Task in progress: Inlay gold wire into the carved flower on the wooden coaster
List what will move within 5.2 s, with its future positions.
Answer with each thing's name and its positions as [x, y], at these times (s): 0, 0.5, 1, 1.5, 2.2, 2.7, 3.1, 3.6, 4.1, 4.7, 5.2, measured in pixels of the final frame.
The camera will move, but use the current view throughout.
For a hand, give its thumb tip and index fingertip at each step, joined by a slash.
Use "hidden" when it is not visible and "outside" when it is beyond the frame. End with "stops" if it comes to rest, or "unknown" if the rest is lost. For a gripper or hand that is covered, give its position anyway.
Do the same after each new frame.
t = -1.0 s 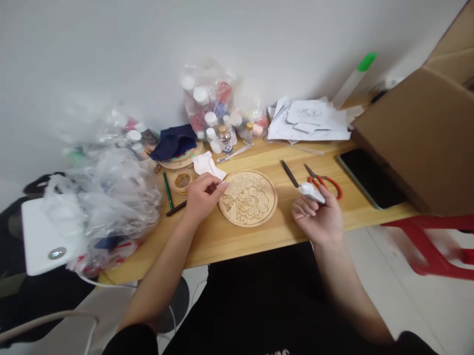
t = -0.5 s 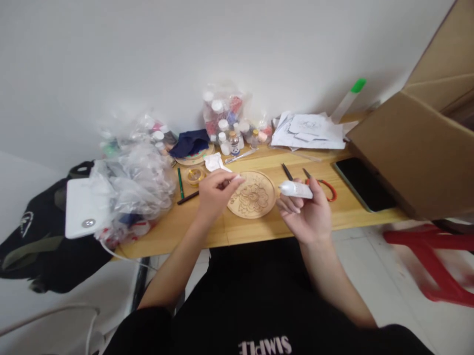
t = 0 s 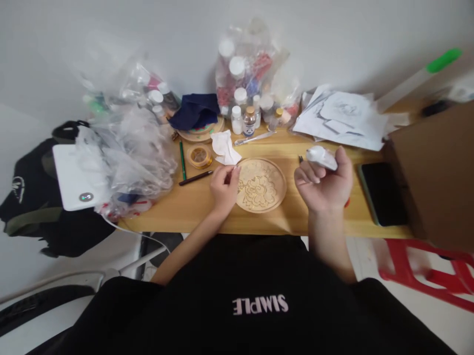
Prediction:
white glue tube: [321, 157] [319, 161] [333, 187] [329, 194] [304, 230] [306, 234] [306, 233] [328, 237] [295, 199] [268, 145] [268, 141]
small white glue cap: hidden hidden hidden hidden [267, 254] [271, 261] [272, 258] [262, 242] hidden hidden [241, 143]
left hand: [237, 167]/[236, 170] [217, 184]/[221, 186] [230, 256]/[226, 258] [231, 240]/[228, 245] [290, 318]/[284, 313] [297, 317]/[295, 313] [296, 311]/[295, 308] [278, 276]/[278, 273] [283, 209]/[286, 198] [254, 155]/[254, 148] [225, 235]/[230, 228]
right hand: [341, 145]/[329, 163] [320, 155]/[317, 177] [331, 199]/[329, 221] [334, 202]/[332, 223] [330, 246]/[314, 255] [330, 245]/[316, 254] [331, 244]/[315, 251] [372, 265]/[338, 260] [329, 203]/[301, 195] [266, 261]/[261, 259] [245, 230]/[239, 225]

